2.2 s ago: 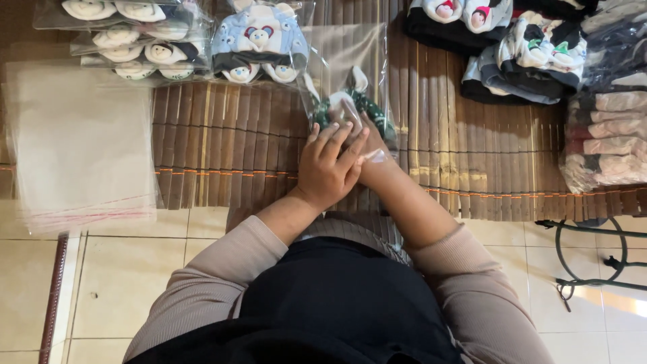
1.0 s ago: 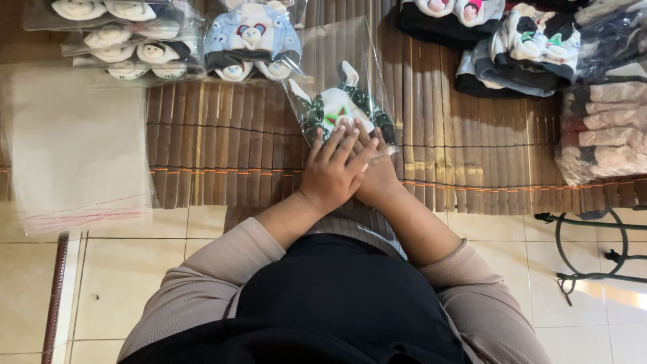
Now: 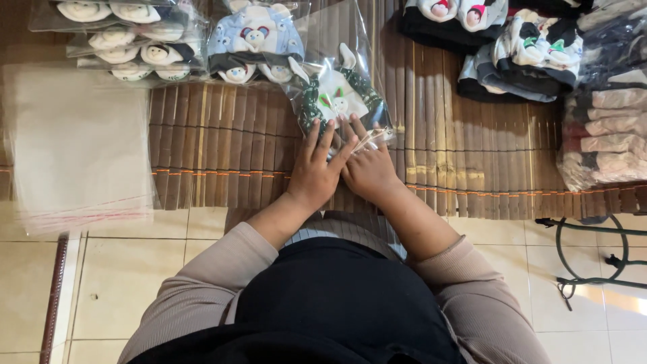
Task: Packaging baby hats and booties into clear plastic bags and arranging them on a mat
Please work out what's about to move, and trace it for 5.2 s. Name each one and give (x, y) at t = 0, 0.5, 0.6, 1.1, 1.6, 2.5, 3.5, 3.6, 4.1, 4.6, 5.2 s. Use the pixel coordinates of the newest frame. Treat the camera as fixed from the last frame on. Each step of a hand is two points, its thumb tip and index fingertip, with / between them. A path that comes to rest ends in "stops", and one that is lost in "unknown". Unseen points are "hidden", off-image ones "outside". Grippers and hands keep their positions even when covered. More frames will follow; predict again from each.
clear bag with green baby hat and booties: (340, 93) (338, 99) (341, 100) (345, 96) (355, 96) (354, 91) (362, 119) (359, 131) (358, 135) (360, 115) (360, 112)
left hand: (343, 155)/(358, 138) (342, 162)/(318, 120) (342, 165)/(325, 120) (333, 148)/(329, 121) (332, 135)/(334, 108) (330, 135)/(337, 118) (305, 152)/(323, 131) (291, 176)/(314, 154) (351, 140)/(340, 103) (354, 117)/(338, 72) (359, 119)/(346, 69)
right hand: (338, 158)/(331, 130) (373, 172)/(372, 166) (381, 157)/(391, 131) (382, 143)/(376, 111) (380, 149)/(382, 118) (390, 131)/(398, 128) (413, 172)/(402, 144) (403, 206)/(393, 166) (371, 161)/(378, 127) (382, 124)/(390, 91) (358, 112)/(369, 74)

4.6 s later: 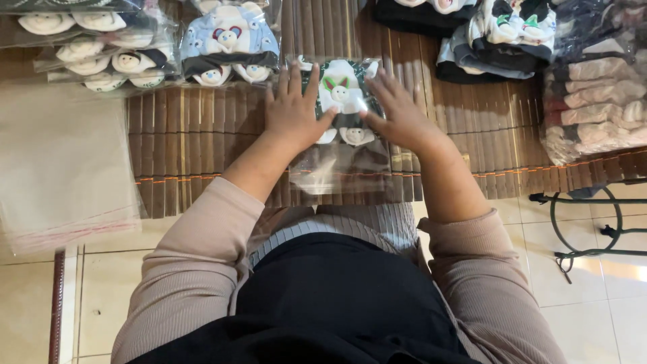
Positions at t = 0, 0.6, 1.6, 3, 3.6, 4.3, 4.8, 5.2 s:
left hand: (334, 109)/(314, 65) (339, 111)/(322, 61) (342, 131)/(329, 73) (330, 151)/(328, 94) (330, 150)/(325, 94) (322, 172)/(311, 113) (316, 148)/(289, 101) (291, 151)/(285, 153)
right hand: (361, 113)/(367, 79) (337, 104)/(345, 64) (345, 114)/(347, 69) (347, 151)/(350, 94) (350, 151)/(357, 91) (354, 168)/(362, 114) (361, 158)/(378, 106) (389, 152)/(392, 143)

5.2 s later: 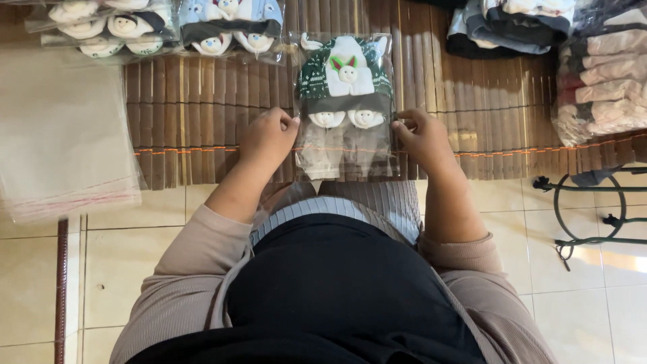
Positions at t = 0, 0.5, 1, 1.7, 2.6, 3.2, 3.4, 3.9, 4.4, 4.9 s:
clear bag with green baby hat and booties: (346, 86) (346, 86) (346, 85) (344, 83) (344, 84) (344, 84) (344, 84) (348, 62) stops
left hand: (294, 125)/(288, 127) (294, 120)/(293, 122) (295, 118)/(294, 118) (295, 113)/(288, 113) (295, 124)/(292, 124) (293, 129)/(292, 121) (293, 125)/(287, 111) (293, 96)/(286, 62) (292, 101)/(297, 80) (281, 93)/(277, 82)
right hand: (394, 128)/(398, 120) (394, 118)/(398, 118) (396, 109)/(399, 109) (393, 115)/(402, 105) (391, 134)/(391, 131) (387, 136)/(387, 131) (390, 133)/(391, 128) (399, 102)/(404, 97) (393, 118)/(396, 110) (386, 115)/(388, 112)

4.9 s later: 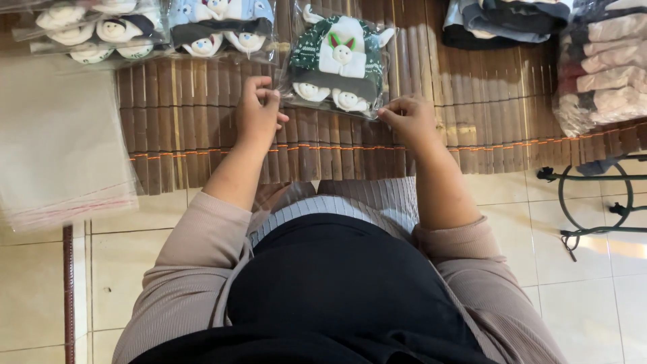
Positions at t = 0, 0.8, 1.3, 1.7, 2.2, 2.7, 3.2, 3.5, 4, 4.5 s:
clear bag with green baby hat and booties: (339, 63) (343, 78) (340, 79) stops
left hand: (274, 95)/(270, 83) (310, 94)/(298, 65) (273, 116)/(278, 96) (285, 126)/(289, 108) (279, 105)/(282, 98) (342, 107)/(318, 41) (340, 109)/(317, 45) (339, 111)/(317, 47) (341, 113)/(320, 47) (340, 117)/(321, 48)
right hand: (382, 113)/(384, 109) (367, 78)/(381, 53) (341, 86)/(345, 46) (340, 88)/(343, 48) (340, 88)/(343, 48) (339, 90)/(350, 36) (336, 97)/(348, 45) (336, 98)/(349, 46) (337, 102)/(346, 46) (345, 111)/(349, 47)

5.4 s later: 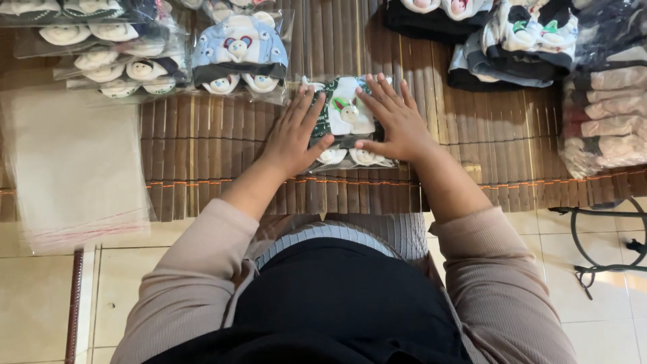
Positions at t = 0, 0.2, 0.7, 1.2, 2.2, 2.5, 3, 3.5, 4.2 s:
clear bag with green baby hat and booties: (349, 121) (347, 121) (349, 124) (351, 128) (350, 138) (348, 141) (345, 119) (354, 133) (343, 139)
left hand: (333, 138)/(323, 95) (335, 158)/(325, 110) (327, 143)/(324, 106) (309, 160)/(288, 131) (314, 145)/(300, 137) (313, 145)/(298, 125) (306, 128)/(291, 104) (313, 151)/(300, 118) (293, 129)/(299, 128)
right hand: (352, 149)/(357, 90) (349, 164)/(350, 109) (342, 185)/(338, 133) (339, 176)/(330, 148) (341, 188)/(329, 171) (339, 198)/(337, 166) (415, 132)/(385, 139) (388, 141)/(397, 116) (397, 118)/(401, 112)

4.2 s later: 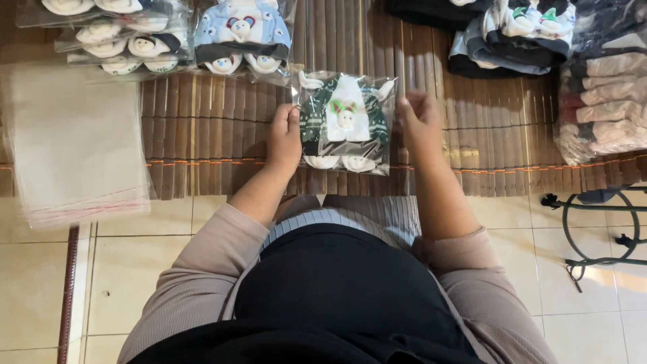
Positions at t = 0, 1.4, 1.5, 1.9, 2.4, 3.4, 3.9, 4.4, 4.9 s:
clear bag with green baby hat and booties: (345, 121) (304, 65) (282, 35) (260, 20) (258, 26) (244, 23) (244, 25) (240, 19) (240, 19)
left hand: (296, 109)/(302, 109) (244, 38)/(251, 41) (218, 8)/(225, 9) outside (292, 25)/outside (276, 67)/(269, 17) (284, 67)/(266, 20) (280, 137)/(262, 88) (255, 134)/(240, 101)
right hand: (399, 100)/(403, 95) (409, 92)/(412, 76) (411, 99)/(414, 86) (410, 118)/(405, 112) (405, 121)/(401, 115) (404, 125)/(400, 120) (402, 125)/(398, 119) (368, 61)/(371, 49) outside

